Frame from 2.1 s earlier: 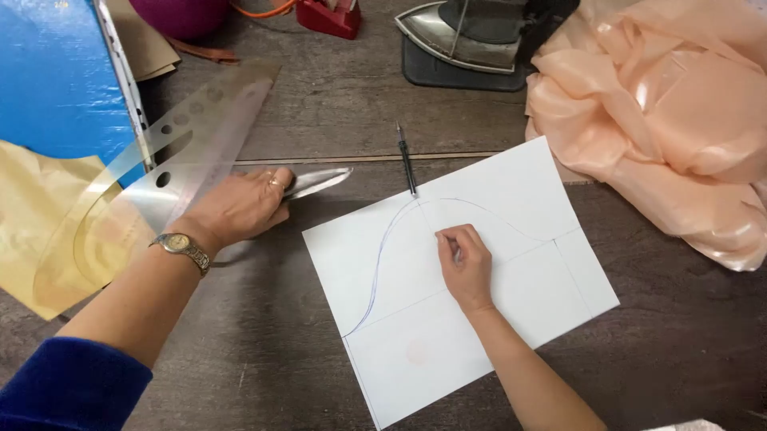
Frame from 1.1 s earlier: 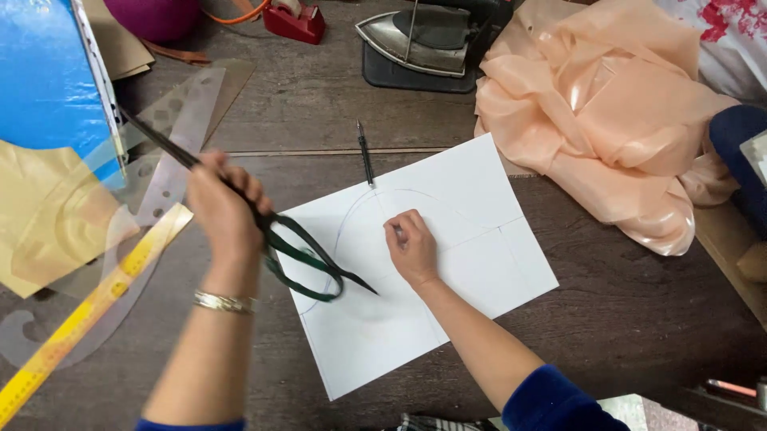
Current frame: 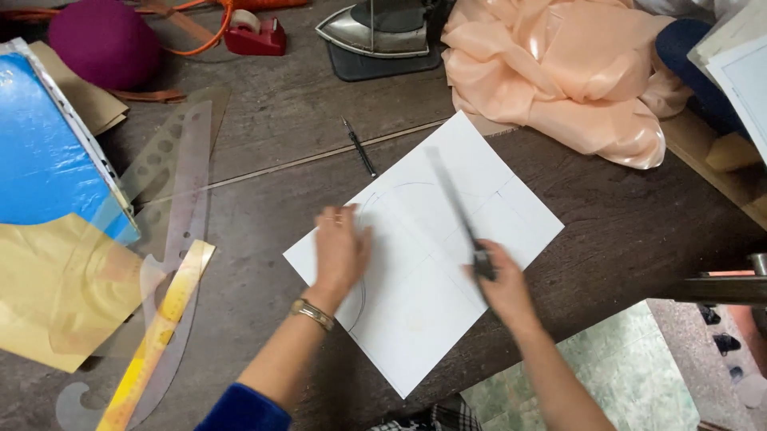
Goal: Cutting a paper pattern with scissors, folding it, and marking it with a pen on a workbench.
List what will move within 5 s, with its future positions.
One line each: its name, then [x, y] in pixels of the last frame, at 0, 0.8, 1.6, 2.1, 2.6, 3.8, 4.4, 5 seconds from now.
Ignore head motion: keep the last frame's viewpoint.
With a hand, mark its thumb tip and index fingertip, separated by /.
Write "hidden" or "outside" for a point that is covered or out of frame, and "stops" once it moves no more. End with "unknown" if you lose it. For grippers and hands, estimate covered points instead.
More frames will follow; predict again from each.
large green-handled scissors: [472, 239] [517, 236] [485, 257] [545, 326] [537, 342] [524, 344] [514, 344] [514, 344]
white paper pattern sheet: [425, 254] [425, 254] [373, 210] [381, 219] stops
black pen: [360, 147] [331, 129] hidden hidden hidden hidden hidden hidden
left hand: [366, 229]/[354, 208] [355, 189]/[351, 159] [284, 239]/[272, 240] [334, 302]/[319, 284] [351, 327]/[342, 308] [379, 349]/[381, 331] [434, 337]/[440, 343] [433, 338]/[439, 342]
right hand: [460, 274]/[472, 244] [515, 257]/[517, 241] [487, 275]/[487, 261] [557, 321]/[548, 332] [546, 326]/[536, 353] [536, 353]/[523, 342] [525, 358]/[520, 364] [530, 362]/[517, 361]

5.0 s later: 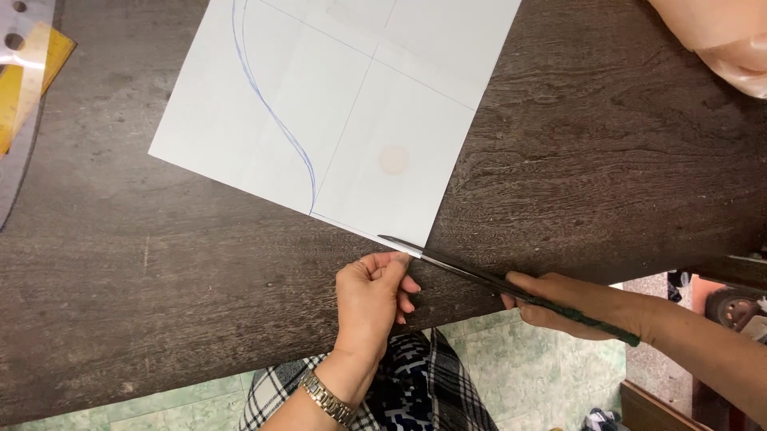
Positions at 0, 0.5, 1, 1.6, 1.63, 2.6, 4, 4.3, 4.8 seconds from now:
right hand: [521, 311]/[501, 306] [518, 304]/[508, 315] [524, 311]/[502, 295] [524, 310]/[504, 284] [525, 309]/[507, 280] [507, 310]/[518, 315] [517, 295]/[495, 280] [504, 291]/[490, 295] [491, 290]/[512, 297]

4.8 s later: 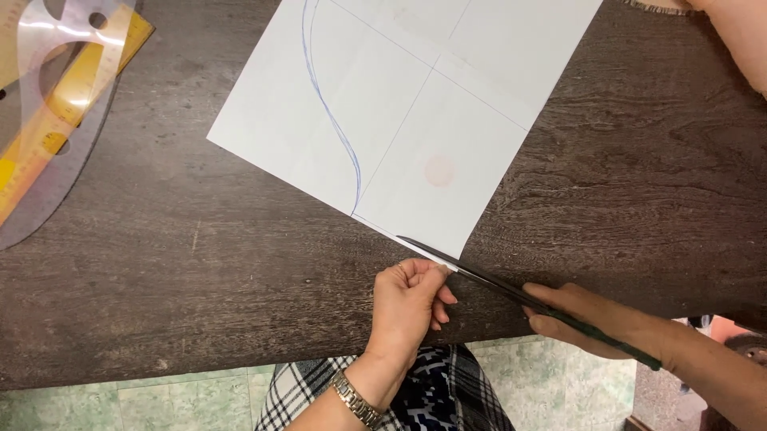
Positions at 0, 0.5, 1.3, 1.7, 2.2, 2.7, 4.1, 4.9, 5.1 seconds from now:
large green-handled scissors: [526, 298] [513, 293] [504, 287] [495, 281] [490, 278] [502, 285] [526, 234] [561, 247] [564, 246]
white paper pattern sheet: [433, 67] [434, 68] [435, 66] [435, 66] [436, 63] [441, 59] [424, 56] [441, 103] [408, 85]
left hand: [446, 267]/[446, 279] [449, 269]/[449, 281] [451, 268]/[450, 281] [452, 271]/[452, 281] [453, 271]/[453, 281] [442, 279]/[447, 282] [294, 186]/[290, 140] [270, 128]/[255, 116] [229, 126]/[208, 116]
right hand: [522, 312]/[544, 322] [520, 312]/[508, 317] [498, 307]/[515, 318] [489, 298]/[515, 304] [482, 298]/[506, 305] [492, 305]/[519, 311] [527, 259]/[531, 257] [548, 262]/[546, 269] [546, 263]/[546, 266]

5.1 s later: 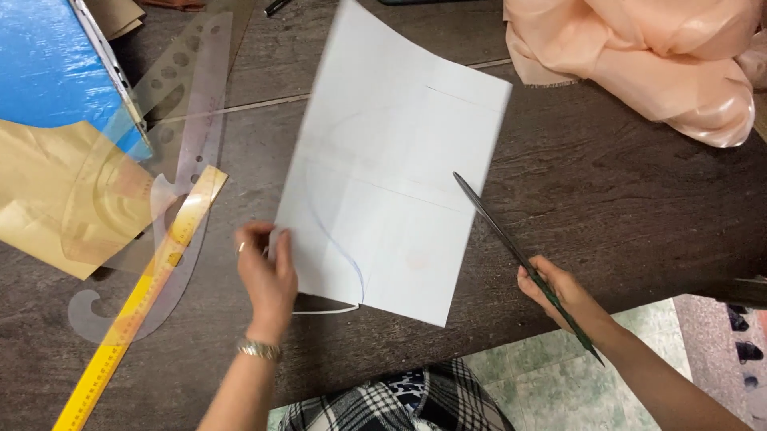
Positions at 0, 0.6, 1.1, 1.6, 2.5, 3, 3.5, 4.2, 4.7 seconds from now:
large green-handled scissors: [527, 266] [530, 283] [532, 281] [528, 280] stops
white paper pattern sheet: [389, 186] [301, 163] [316, 171] [316, 165] [319, 164] [327, 166] [329, 166] stops
left hand: [286, 234]/[274, 230] [325, 281]/[329, 262] [335, 288]/[321, 271] [390, 278]/[401, 249] [392, 274]/[401, 247] [396, 271]/[402, 246] stops
right hand: [518, 281]/[519, 283] [539, 277]/[528, 297] [549, 284]/[526, 292] [538, 280]/[526, 284] [536, 279]/[521, 287] [524, 289]/[513, 296] [533, 279]/[521, 295] [527, 289]/[513, 287] [529, 293]/[522, 300]

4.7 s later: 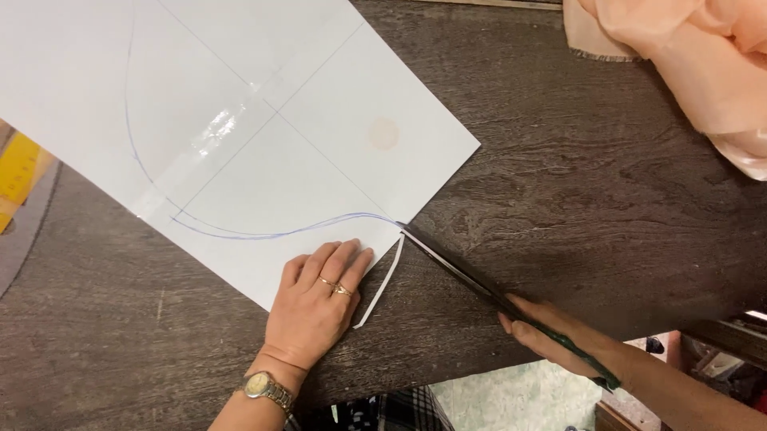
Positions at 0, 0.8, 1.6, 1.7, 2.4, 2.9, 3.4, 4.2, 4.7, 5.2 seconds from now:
large green-handled scissors: [506, 306] [506, 305] [509, 298] [508, 295] [510, 286] [508, 278] [510, 269] [507, 254] [511, 250] [509, 242]
right hand: [510, 323]/[496, 321] [511, 323]/[503, 293] [516, 313]/[498, 309] [519, 307]/[506, 292] [521, 311]/[509, 277] [514, 296]/[500, 265] [515, 287]/[505, 255] [511, 274]/[512, 283] [517, 269]/[506, 265] [521, 259]/[520, 254]

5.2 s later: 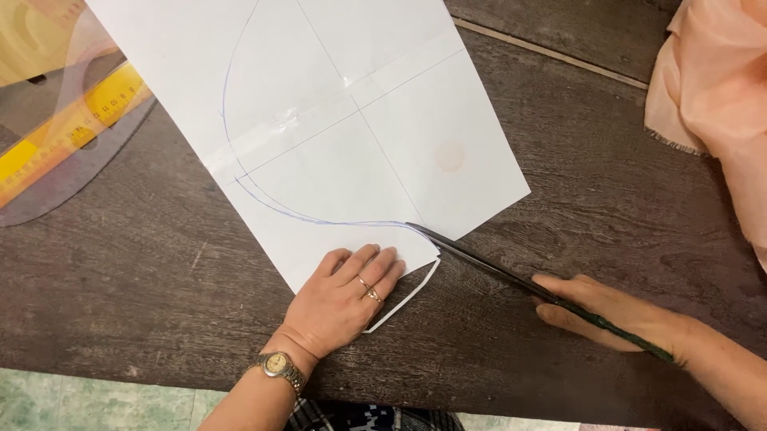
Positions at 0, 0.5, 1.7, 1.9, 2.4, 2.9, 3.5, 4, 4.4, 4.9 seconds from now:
large green-handled scissors: [537, 291] [535, 278] [531, 249] [522, 243] [522, 235] [507, 230] [491, 234] [491, 240] [476, 240] [472, 242]
white paper pattern sheet: [360, 109] [357, 111] [354, 112] [353, 114] [351, 113] [350, 114] [349, 115] [336, 117] stops
left hand: [378, 280]/[402, 261] [376, 281]/[399, 263] [374, 281]/[396, 266] [374, 281]/[394, 267] [372, 280]/[392, 267] [371, 280]/[391, 267] [371, 283]/[390, 269] [282, 274]/[279, 252] stops
right hand: [546, 311]/[545, 306] [553, 299]/[536, 275] [533, 272]/[557, 268] [527, 267]/[550, 261] [525, 260]/[549, 254] [510, 256]/[536, 247] [491, 258]/[519, 250] [487, 260]/[518, 258] [476, 262]/[494, 263] [472, 265]/[498, 267]

